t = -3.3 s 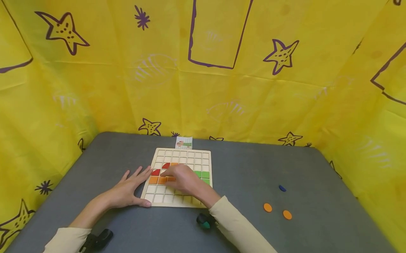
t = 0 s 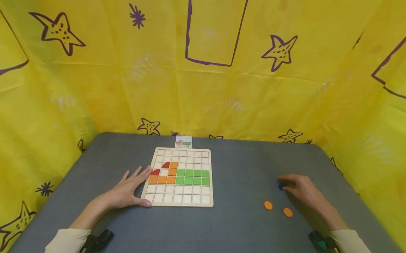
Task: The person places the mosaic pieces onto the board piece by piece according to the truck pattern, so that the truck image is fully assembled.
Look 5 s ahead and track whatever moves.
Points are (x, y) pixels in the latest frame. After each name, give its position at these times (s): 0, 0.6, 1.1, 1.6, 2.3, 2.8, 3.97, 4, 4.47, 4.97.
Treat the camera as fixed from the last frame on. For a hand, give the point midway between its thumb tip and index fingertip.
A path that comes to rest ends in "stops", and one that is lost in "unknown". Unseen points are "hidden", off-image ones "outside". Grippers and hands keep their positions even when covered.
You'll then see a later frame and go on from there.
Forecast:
blue semicircle mosaic piece: (281, 187) (277, 185) (267, 182) (257, 178) (245, 170) (230, 168) (194, 165) (193, 166) (177, 168) (166, 171)
right hand: (280, 185) (275, 186) (265, 183) (254, 178) (242, 172) (227, 170) (188, 167) (187, 167) (172, 170) (161, 172)

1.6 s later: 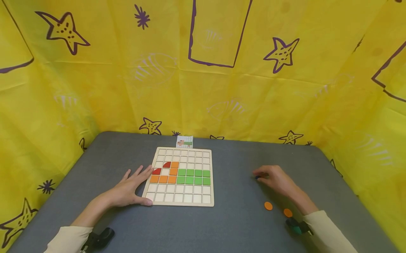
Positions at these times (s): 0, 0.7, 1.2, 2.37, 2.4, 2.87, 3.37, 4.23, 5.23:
blue semicircle mosaic piece: (258, 178) (246, 170) (231, 168) (195, 165) (194, 165) (179, 167) (167, 170) (163, 173) (164, 173)
right hand: (254, 179) (243, 172) (228, 170) (190, 166) (189, 167) (174, 169) (162, 171) (156, 173) (169, 172)

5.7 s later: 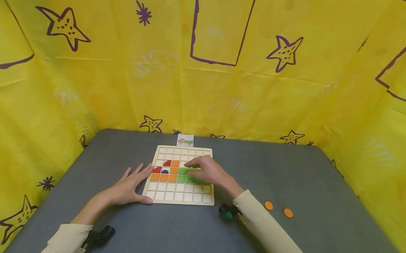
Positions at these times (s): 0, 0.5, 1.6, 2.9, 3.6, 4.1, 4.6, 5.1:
orange round mosaic piece: (269, 206) (269, 206) (269, 206) (269, 207) (263, 198) (250, 192) (238, 189) (219, 187)
right hand: (183, 171) (200, 179) (239, 189) (266, 208) (259, 200) (246, 193) (234, 191) (214, 190)

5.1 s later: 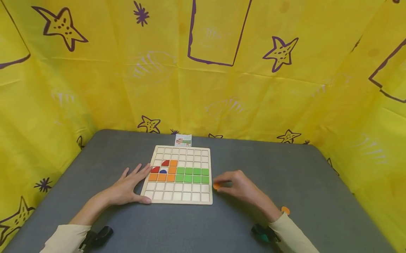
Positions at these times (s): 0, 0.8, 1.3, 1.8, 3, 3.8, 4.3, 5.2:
orange round mosaic piece: (217, 186) (188, 184) (173, 183) (161, 185) stops
right hand: (212, 189) (181, 187) (165, 184) (153, 187) (156, 187) (167, 185) (188, 183) (223, 186)

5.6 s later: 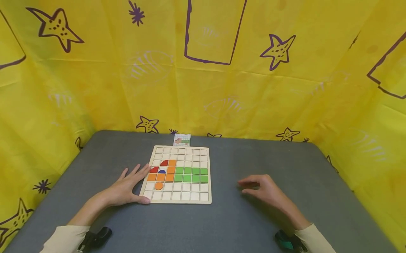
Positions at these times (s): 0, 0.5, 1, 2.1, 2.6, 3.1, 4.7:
orange round mosaic piece: (284, 209) (284, 209) (284, 209) (268, 196) (241, 187) (220, 183) (194, 187)
right hand: (239, 189) (267, 198) (280, 208) (264, 197) (238, 189) (216, 185) (189, 191)

